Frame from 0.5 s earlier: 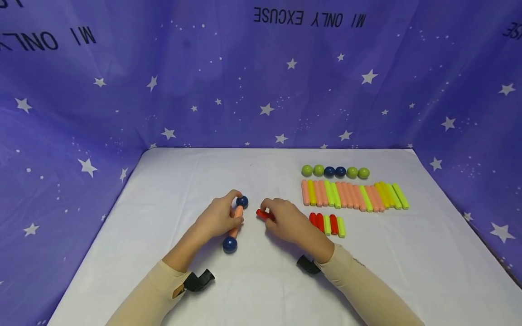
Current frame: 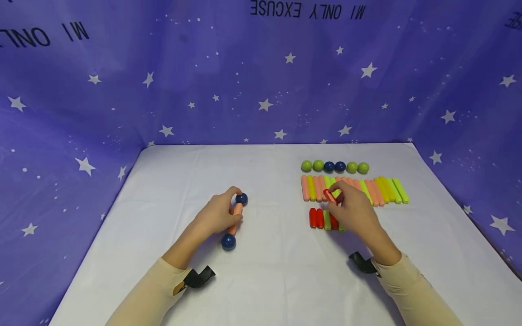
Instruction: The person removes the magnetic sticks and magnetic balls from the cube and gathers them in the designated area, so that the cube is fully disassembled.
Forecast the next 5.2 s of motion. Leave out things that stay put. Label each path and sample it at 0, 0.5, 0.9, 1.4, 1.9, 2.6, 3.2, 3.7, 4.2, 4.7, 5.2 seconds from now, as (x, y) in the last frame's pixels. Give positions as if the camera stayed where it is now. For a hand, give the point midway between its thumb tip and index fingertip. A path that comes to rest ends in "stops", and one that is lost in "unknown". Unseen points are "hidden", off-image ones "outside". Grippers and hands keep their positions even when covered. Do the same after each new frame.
short red magnetic stick: (330, 197) (347, 222) stops
dark blue magnetic ball: (241, 198) (242, 199) (244, 202) (254, 208) (265, 220) (302, 200) (359, 161) (381, 161) (375, 166) stops
dark blue magnetic ball: (228, 242) (229, 242) (231, 246) (235, 251) (229, 252) (228, 253) (229, 252) (229, 252) (229, 252) (230, 249) (230, 247)
long pink magnetic stick: (236, 218) (235, 219) (238, 222) (246, 227) (248, 233) (245, 232) (246, 232) (247, 231) (247, 231) (247, 228) (248, 226)
left hand: (241, 205) (241, 206) (245, 209) (254, 217) (252, 228) (248, 230) (248, 230) (249, 230) (249, 228) (250, 223) (253, 220)
right hand: (329, 199) (347, 221) (337, 211) (295, 212) (259, 225) (296, 204) (352, 163) (380, 160) (376, 166) (381, 164) (355, 164)

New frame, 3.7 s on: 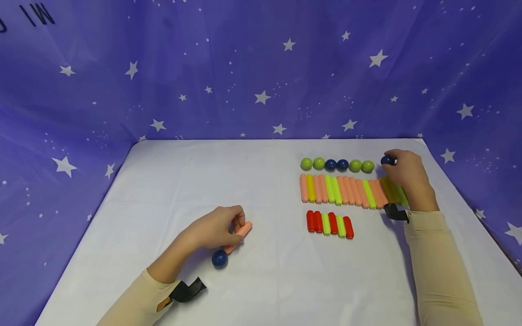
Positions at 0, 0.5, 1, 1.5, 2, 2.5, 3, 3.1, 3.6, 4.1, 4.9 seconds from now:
dark blue magnetic ball: (219, 259) (220, 259) (220, 256) (220, 256) (256, 242) (266, 242) (289, 222) (299, 210) (371, 166) (398, 163) (393, 169)
long pink magnetic stick: (239, 236) (239, 236) (240, 233) (240, 232) (243, 226) (246, 234) (243, 226) (244, 225) (248, 217) (249, 217) (283, 193)
left hand: (241, 235) (241, 233) (242, 228) (246, 226) (241, 229) (241, 237) (239, 229) (241, 228) (245, 222) (247, 222) (281, 192)
right hand: (386, 159) (382, 165) (387, 163) (359, 164) (284, 223) (260, 245) (281, 224) (292, 211) (365, 165) (395, 162) (401, 159)

